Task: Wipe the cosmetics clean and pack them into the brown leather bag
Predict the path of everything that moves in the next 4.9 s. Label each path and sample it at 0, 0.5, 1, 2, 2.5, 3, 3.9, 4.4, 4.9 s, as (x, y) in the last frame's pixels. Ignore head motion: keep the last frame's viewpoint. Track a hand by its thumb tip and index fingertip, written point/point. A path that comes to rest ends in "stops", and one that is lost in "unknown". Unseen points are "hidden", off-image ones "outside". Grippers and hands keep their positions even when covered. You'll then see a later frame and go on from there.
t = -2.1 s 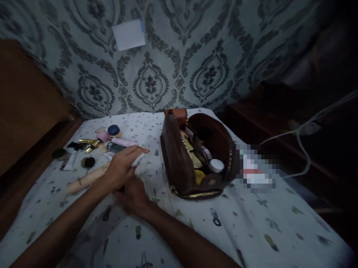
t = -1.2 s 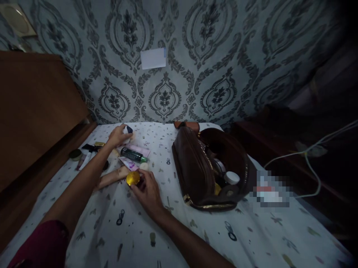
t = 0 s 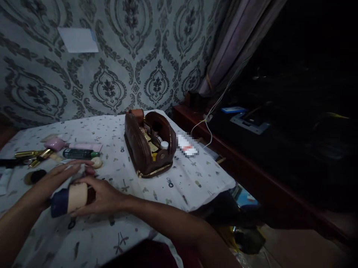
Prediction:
jar with navy blue lid: (72, 199) (84, 171) (86, 171) (88, 171) (80, 180) (102, 153) (139, 119) (138, 118) hidden
white cleaning wipe: (76, 172) (81, 173) (82, 178) (85, 187) (90, 186) (96, 186) (102, 178) (102, 180) (76, 174)
right hand: (63, 222)/(70, 189) (85, 182)/(92, 162) (88, 183)/(93, 165) (83, 181)/(92, 159) (68, 202)/(76, 166) (92, 173)/(99, 136) (138, 127)/(140, 119) (142, 126)/(141, 120) (129, 112)/(128, 114)

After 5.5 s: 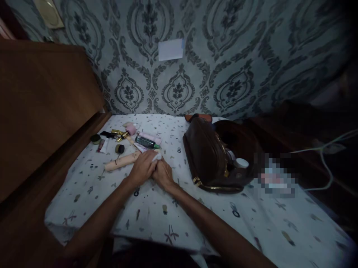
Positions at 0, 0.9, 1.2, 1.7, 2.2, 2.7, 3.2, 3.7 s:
red jar with gold lid: hidden (149, 163) (155, 158) (155, 159) (146, 166) (151, 166) (142, 169) (145, 166)
white cleaning wipe: (157, 156) (146, 151) (148, 152) (149, 156) (139, 168) (143, 164) (134, 171) (137, 174)
left hand: (156, 159)/(158, 156) (144, 149)/(149, 151) (148, 152)/(153, 147) (151, 156)/(152, 154) (146, 150)/(151, 155) (148, 152)/(149, 157) (147, 153)/(144, 159) (142, 147)/(150, 157)
right hand: (150, 166)/(150, 159) (143, 170)/(145, 159) (149, 163)/(151, 157) (150, 160)/(151, 158) (146, 170)/(144, 157) (141, 173)/(145, 158) (140, 179)/(140, 161) (143, 173)/(146, 157)

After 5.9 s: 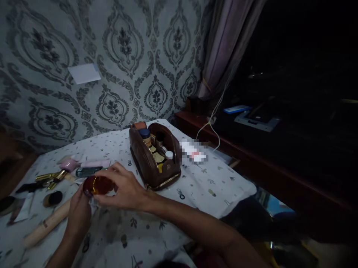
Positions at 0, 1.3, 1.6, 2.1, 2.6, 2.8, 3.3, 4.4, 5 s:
red jar with gold lid: (98, 186) hidden hidden (149, 140) (149, 141) (146, 149) hidden (151, 163) (150, 164)
left hand: (94, 185)/(99, 178) (144, 168)/(152, 155) (144, 169)/(151, 155) (140, 171)/(148, 158) (140, 169)/(147, 161) stops
right hand: (93, 198)/(92, 176) (147, 141)/(149, 137) (145, 139)/(151, 137) (149, 144)/(152, 142) (150, 148)/(150, 143) (148, 154)/(146, 150) (156, 163)/(155, 167) (162, 163)/(162, 164) (163, 163)/(164, 166)

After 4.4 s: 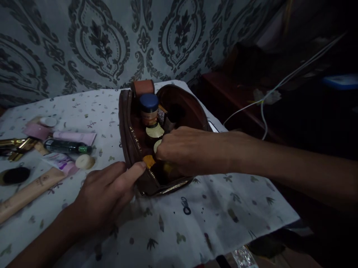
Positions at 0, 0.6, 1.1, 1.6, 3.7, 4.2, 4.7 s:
left hand: (127, 182)/(142, 167) (124, 180)/(143, 167) (124, 179)/(143, 167) (123, 179)/(142, 166) (115, 196)/(117, 168) (55, 196)/(69, 178) (26, 172)/(43, 163)
right hand: (170, 167)/(168, 166) (170, 166)/(171, 171) (154, 171)/(156, 176) (156, 168)/(156, 171) unknown

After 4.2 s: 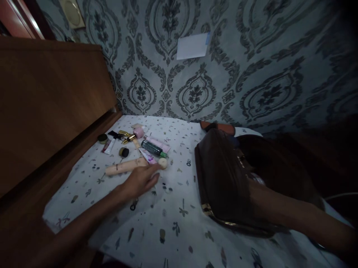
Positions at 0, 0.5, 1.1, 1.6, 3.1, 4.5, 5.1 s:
white cleaning wipe: hidden hidden hidden hidden hidden (157, 174) (148, 166)
rounded pink cosmetic container: (138, 132) (138, 132) (138, 132) (138, 132) hidden (161, 180) (154, 179)
left hand: (158, 175)/(163, 169) (151, 154)/(150, 152) (165, 169)/(162, 169) (160, 159)/(154, 163) unknown
right hand: (229, 189)/(227, 202) (249, 188)/(239, 187) (337, 200)/(309, 190) outside/(276, 266) (162, 196)/(161, 201) (154, 182)/(158, 168) (147, 187)/(154, 169)

